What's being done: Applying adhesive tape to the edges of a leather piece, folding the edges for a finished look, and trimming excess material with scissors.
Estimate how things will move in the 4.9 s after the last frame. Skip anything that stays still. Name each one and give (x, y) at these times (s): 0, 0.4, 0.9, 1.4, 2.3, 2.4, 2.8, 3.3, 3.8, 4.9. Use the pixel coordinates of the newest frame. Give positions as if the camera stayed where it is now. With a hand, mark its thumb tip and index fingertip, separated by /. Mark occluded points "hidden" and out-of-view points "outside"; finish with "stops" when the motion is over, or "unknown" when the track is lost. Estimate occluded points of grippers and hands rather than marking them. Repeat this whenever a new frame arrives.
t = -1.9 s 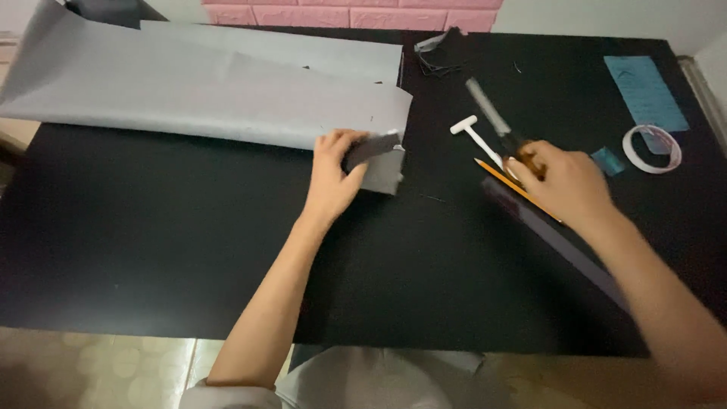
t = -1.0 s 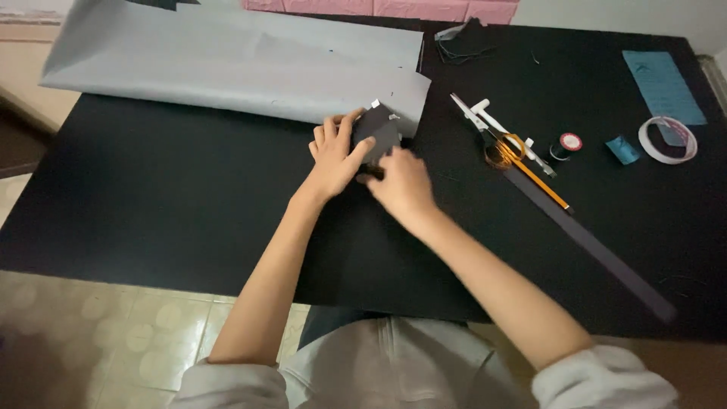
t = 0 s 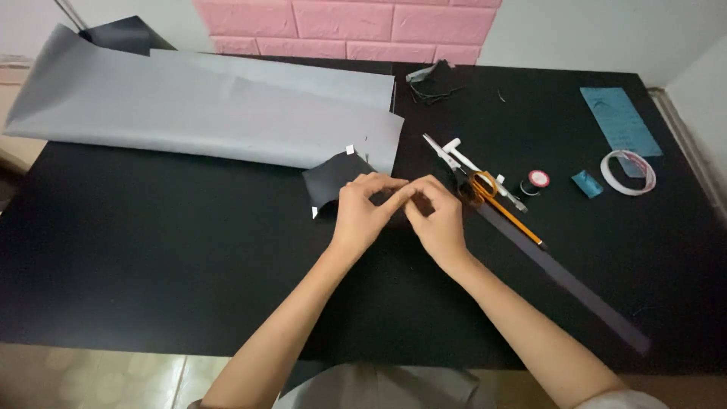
left hand: (416, 192)/(410, 185) (401, 190)/(404, 190) (400, 203)/(400, 204) (403, 192)/(402, 190) (400, 226)/(395, 233) (398, 226)/(392, 233) (400, 205)/(401, 203) (398, 198)/(400, 199) (393, 189)/(400, 194) (403, 197)/(405, 194)
right hand: (406, 195)/(401, 199) (408, 199)/(405, 194) (413, 191)/(409, 186) (427, 184)/(426, 188) (401, 224)/(408, 227) (401, 223)/(406, 227) (405, 207)/(405, 206) (407, 201)/(408, 198) (408, 204)/(407, 205) (410, 196)/(419, 191)

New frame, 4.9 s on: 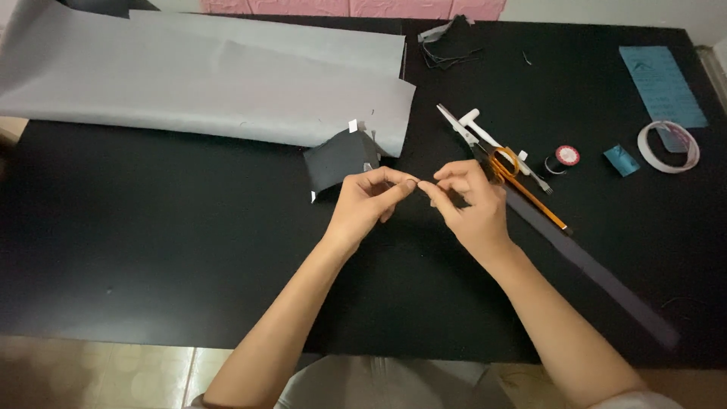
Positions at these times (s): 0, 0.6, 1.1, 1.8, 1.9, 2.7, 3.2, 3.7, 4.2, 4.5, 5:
left hand: (416, 185)/(418, 180) (417, 187)/(418, 178) (412, 187)/(416, 182) (409, 181)/(415, 165) (407, 178)/(415, 169) (420, 189)/(422, 182) (417, 185)/(419, 179) (418, 185)/(420, 183) (396, 173)/(403, 178) (426, 184)/(428, 170) (416, 178)/(418, 173)
right hand: (423, 182)/(434, 177) (425, 180)/(423, 179) (421, 185)/(419, 185) (424, 184)/(422, 187) (427, 184)/(425, 185) (426, 187)/(426, 187) (427, 187)/(427, 184) (428, 184)/(427, 180) (427, 184)/(428, 181) (446, 174)/(438, 170) (425, 179)/(424, 173)

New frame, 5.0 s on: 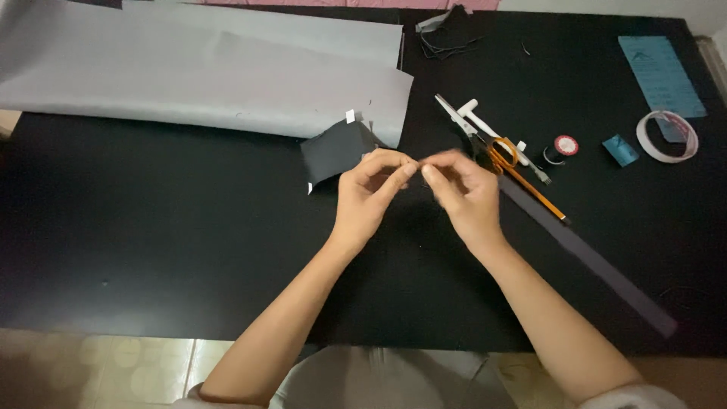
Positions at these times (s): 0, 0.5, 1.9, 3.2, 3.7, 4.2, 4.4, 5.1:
orange-handled scissors: (478, 139) (478, 139) (454, 193) (461, 191) (461, 189) (460, 187) (462, 186) (519, 116)
left hand: (413, 167)/(415, 163) (419, 180)/(419, 179) (382, 150)/(381, 154) (392, 162)/(393, 163) (391, 161)/(390, 164) (394, 163)/(393, 163) (392, 163)/(392, 163) (380, 150)/(381, 156)
right hand: (422, 169)/(421, 163) (423, 170)/(424, 170) (448, 218)/(466, 217) (455, 215)/(477, 220) (455, 218)/(474, 219) (458, 216)/(474, 220) (457, 217)/(477, 220) (507, 137)/(521, 129)

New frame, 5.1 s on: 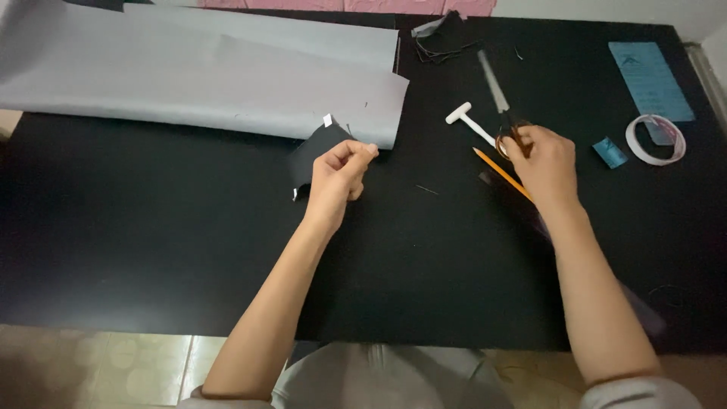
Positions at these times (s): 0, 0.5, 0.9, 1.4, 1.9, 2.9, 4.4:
orange-handled scissors: (505, 116) (471, 131) stops
small black leather piece: (318, 151) (318, 151) (318, 151) (318, 151) (318, 151) (318, 151) (341, 160)
sewing needle with black thread: (427, 190) (427, 190) (427, 190) (426, 186) (442, 136) outside (538, 20)
left hand: (374, 150)/(375, 156) (376, 154)/(378, 156) (379, 157)/(382, 159) (386, 163)/(388, 165) (409, 168)/(414, 138) (415, 187)/(431, 186) (338, 158)/(320, 144)
right hand: (499, 139)/(512, 131) (459, 173)/(462, 171) (438, 191)/(449, 205) (434, 193)/(447, 198) (445, 136)/(446, 136) outside (518, 56)/(519, 40)

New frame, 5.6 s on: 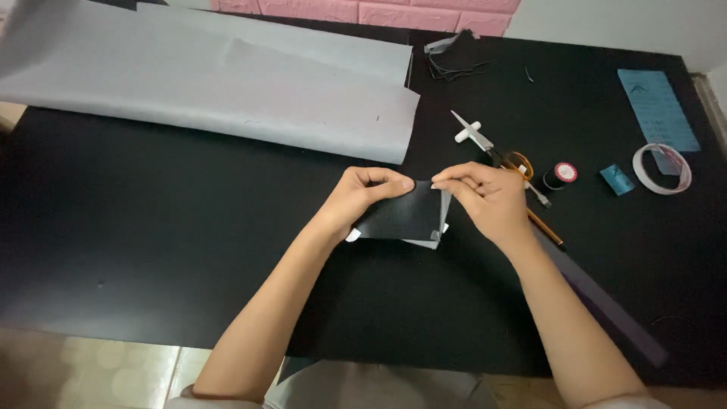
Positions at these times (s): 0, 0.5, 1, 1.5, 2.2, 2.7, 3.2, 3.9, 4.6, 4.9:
small black leather piece: (400, 212) (392, 197) (394, 191) (402, 197) (415, 192) (418, 207) (429, 194) (413, 207) (424, 226) (414, 225)
sewing needle with black thread: hidden hidden hidden hidden (457, 216) (447, 221) (438, 226) (442, 238) (446, 252) (443, 245)
left hand: (414, 184)/(416, 184) (393, 168)/(393, 177) (399, 166)/(396, 162) (411, 172)/(409, 161) (410, 167)/(415, 160) (418, 187)/(409, 167) (407, 165)/(385, 160) (414, 172)/(422, 180) (422, 186)/(425, 188) (422, 190)/(427, 193)
right hand: (436, 181)/(434, 178) (524, 136)/(520, 130) (445, 170)/(445, 164) (473, 147)/(469, 140) (440, 187)/(441, 181) (434, 189)/(433, 180) (446, 177)/(448, 170) (438, 189)/(422, 178) (438, 200)/(432, 205) (433, 209)/(428, 208)

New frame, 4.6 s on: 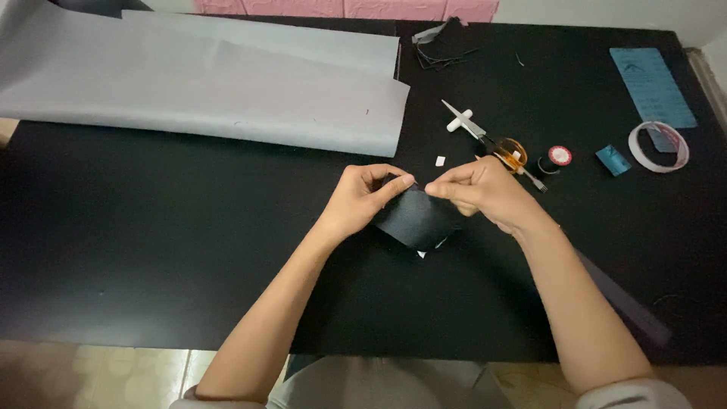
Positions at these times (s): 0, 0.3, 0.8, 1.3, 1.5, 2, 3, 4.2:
small black leather piece: (417, 217) (406, 217) (412, 216) (410, 209) (411, 209) (411, 206) (415, 213) (406, 182)
sewing needle with black thread: (441, 242) (437, 235) (451, 225) hidden hidden hidden hidden hidden
left hand: (412, 177)/(416, 180) (412, 181)/(418, 184) (418, 188)/(416, 185) (414, 184)/(413, 180) (415, 182)/(414, 175) (410, 174)/(415, 175) (416, 186)/(418, 179) (408, 174)/(401, 164)
right hand: (430, 190)/(424, 196) (425, 200)/(420, 199) (433, 185)/(426, 194) (431, 187)/(428, 185) (432, 186)/(426, 186) (429, 187)/(425, 184) (432, 181)/(425, 184) (436, 166)/(431, 167)

